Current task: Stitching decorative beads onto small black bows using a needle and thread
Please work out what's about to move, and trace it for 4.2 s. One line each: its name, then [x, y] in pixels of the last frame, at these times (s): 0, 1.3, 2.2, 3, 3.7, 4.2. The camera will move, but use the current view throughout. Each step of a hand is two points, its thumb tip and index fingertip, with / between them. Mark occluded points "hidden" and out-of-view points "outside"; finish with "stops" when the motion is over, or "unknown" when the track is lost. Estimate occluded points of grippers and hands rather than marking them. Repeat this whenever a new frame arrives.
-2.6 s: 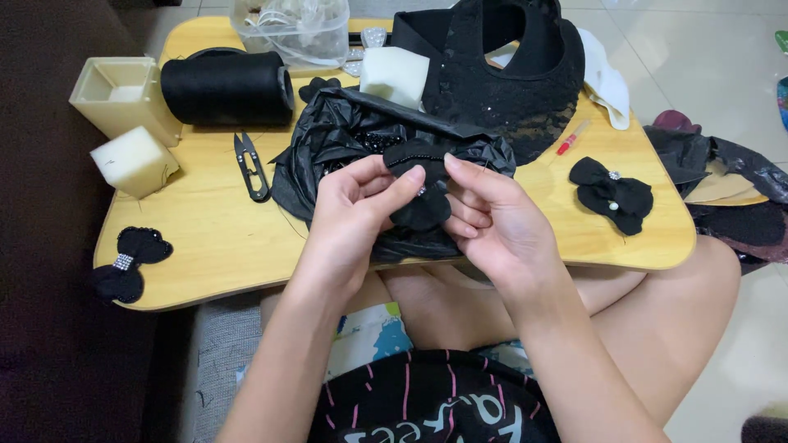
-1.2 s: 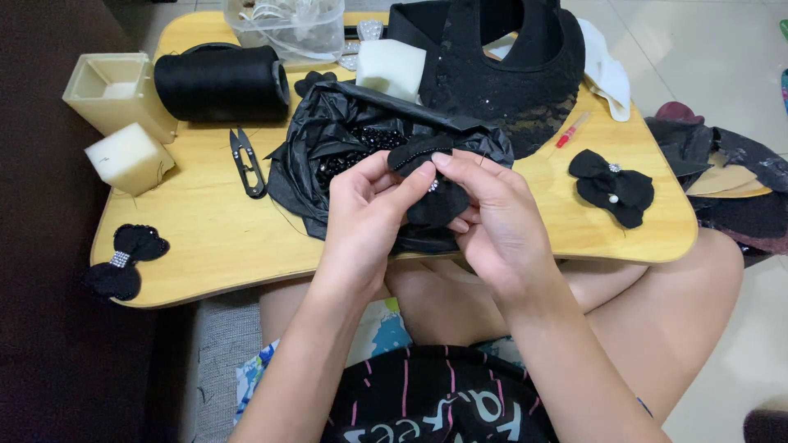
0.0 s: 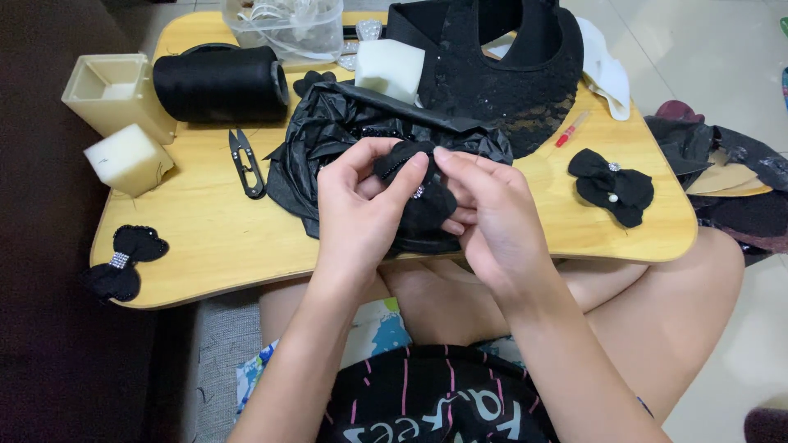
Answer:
black bow with round rhinestone center: [416, 190] [418, 194] [421, 194] [421, 193] [427, 185] [433, 185]
left hand: [421, 158]/[412, 148] [416, 171]/[412, 157] [420, 168]/[418, 151] [418, 166]/[415, 150] [410, 166]/[408, 156] [413, 177]/[411, 159]
right hand: [437, 152]/[429, 161] [444, 164]/[428, 153] [438, 164]/[432, 155] [438, 168]/[429, 150] [457, 141]/[456, 163] [439, 145]/[439, 156]

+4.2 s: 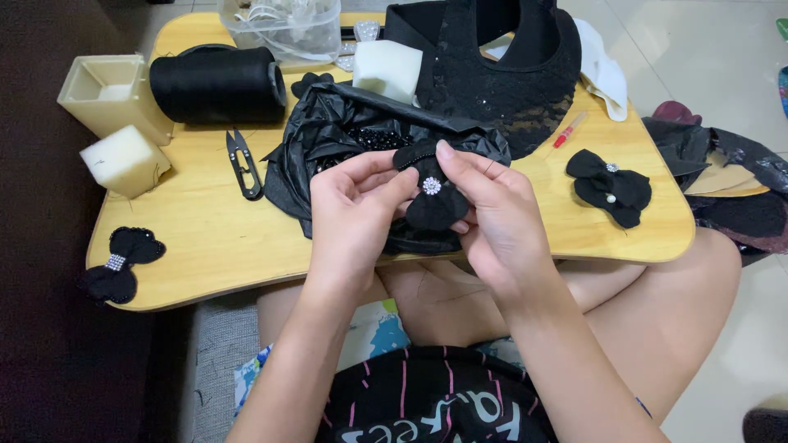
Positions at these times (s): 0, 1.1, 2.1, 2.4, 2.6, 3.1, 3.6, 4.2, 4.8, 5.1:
black bow with round rhinestone center: [431, 186] [416, 187] [411, 201] [414, 205] [413, 204] [413, 205] [411, 206] [413, 207] [420, 209] [434, 204]
left hand: [411, 177]/[409, 160] [398, 143]/[410, 148] [414, 172]/[429, 167] [422, 177]/[434, 170] [423, 175]/[434, 169] [419, 174]/[432, 170] [419, 176]/[430, 170] [421, 177]/[433, 172] [429, 177]/[439, 176] [423, 172]/[441, 166]
right hand: [436, 146]/[436, 156] [446, 151]/[442, 160] [451, 151]/[448, 157] [446, 158]/[446, 164] [444, 159]/[444, 165] [442, 162]/[443, 168] [442, 162]/[441, 168] [441, 165]/[443, 171] [443, 168]/[446, 168] [448, 169]/[449, 154]

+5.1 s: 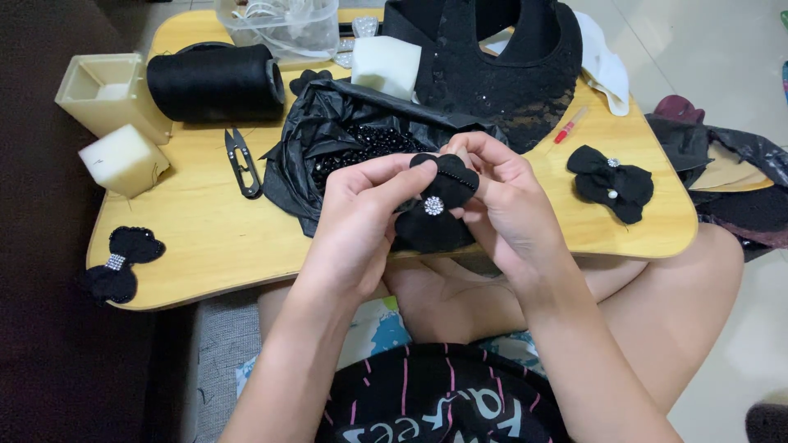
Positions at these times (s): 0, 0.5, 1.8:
black bow with round rhinestone center: [435, 204] [438, 203] [415, 207]
left hand: [424, 172]/[442, 166] [436, 190]/[447, 167] [426, 176]/[438, 170]

